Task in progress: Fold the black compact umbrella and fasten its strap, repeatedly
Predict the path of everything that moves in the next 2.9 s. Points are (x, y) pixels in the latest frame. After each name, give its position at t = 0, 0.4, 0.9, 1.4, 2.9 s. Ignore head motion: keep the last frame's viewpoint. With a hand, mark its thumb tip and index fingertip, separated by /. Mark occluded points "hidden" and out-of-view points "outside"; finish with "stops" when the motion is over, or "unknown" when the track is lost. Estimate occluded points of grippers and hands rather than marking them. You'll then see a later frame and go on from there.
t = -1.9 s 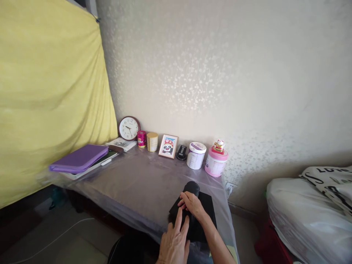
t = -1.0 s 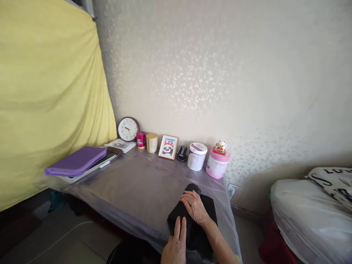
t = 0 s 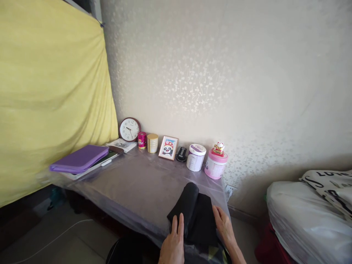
right hand: (214, 207)/(211, 208) (205, 207)/(204, 206) (188, 194)/(187, 192) (182, 195)/(180, 194) (185, 185)/(181, 188)

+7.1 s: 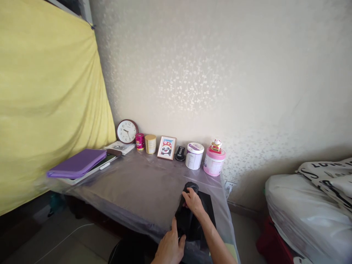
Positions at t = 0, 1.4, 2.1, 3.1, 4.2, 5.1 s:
left hand: (181, 235)/(175, 218) (176, 235)/(182, 213) (173, 248)/(181, 213) (173, 247)/(181, 213) (175, 241)/(182, 212) (175, 240)/(177, 214)
right hand: (184, 192)/(184, 190) (182, 194)/(178, 197) (211, 189)/(208, 188) (196, 196)/(196, 199) (178, 195)/(177, 204) (184, 191)/(179, 190)

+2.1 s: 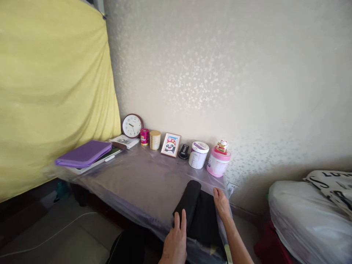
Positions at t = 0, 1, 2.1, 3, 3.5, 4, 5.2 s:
left hand: (174, 245)/(184, 211) (175, 244)/(183, 211) (176, 237)/(184, 210) (176, 237)/(179, 212) (177, 235)/(177, 211) stops
right hand: (214, 189)/(211, 189) (200, 196)/(199, 198) (181, 193)/(179, 202) (187, 189)/(182, 188) (201, 182)/(198, 181) unknown

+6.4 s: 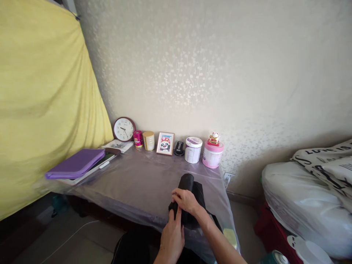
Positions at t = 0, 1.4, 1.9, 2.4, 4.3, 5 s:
right hand: (175, 196)/(171, 196) (205, 185)/(201, 185) unknown

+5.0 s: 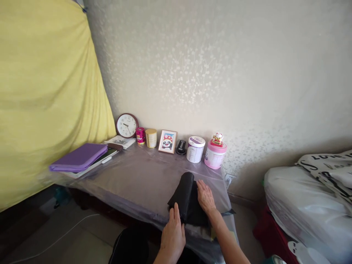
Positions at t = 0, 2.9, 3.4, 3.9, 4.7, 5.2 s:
black compact umbrella: (186, 199) (193, 204) (193, 202) (197, 202) (199, 207) (198, 208)
right hand: (199, 190)/(196, 184) (200, 194)/(200, 190) (196, 194)/(203, 188) (202, 193)/(200, 189) (201, 195)/(199, 193) (200, 195)/(197, 196)

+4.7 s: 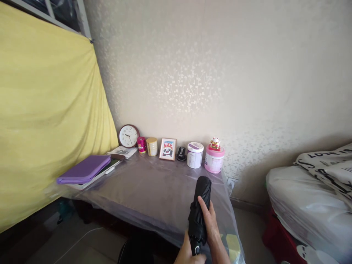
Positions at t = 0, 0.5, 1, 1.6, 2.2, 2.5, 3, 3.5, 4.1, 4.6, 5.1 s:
black compact umbrella: (199, 210) (198, 212) (196, 213) (196, 216) (197, 213) (197, 212) (195, 205) (193, 207) (192, 208) (193, 208) (190, 211)
left hand: (203, 257)/(196, 231) (203, 259)/(196, 229) (194, 262)/(183, 231) unknown
right hand: (200, 199)/(199, 197) (199, 198)/(198, 200) (194, 200)/(197, 201) (193, 203)/(196, 202) (195, 203)/(196, 202) (195, 204)/(196, 202) (193, 202)/(202, 196) (191, 206)/(186, 199) (195, 204)/(195, 205) (188, 203)/(187, 204) (200, 195)/(199, 194)

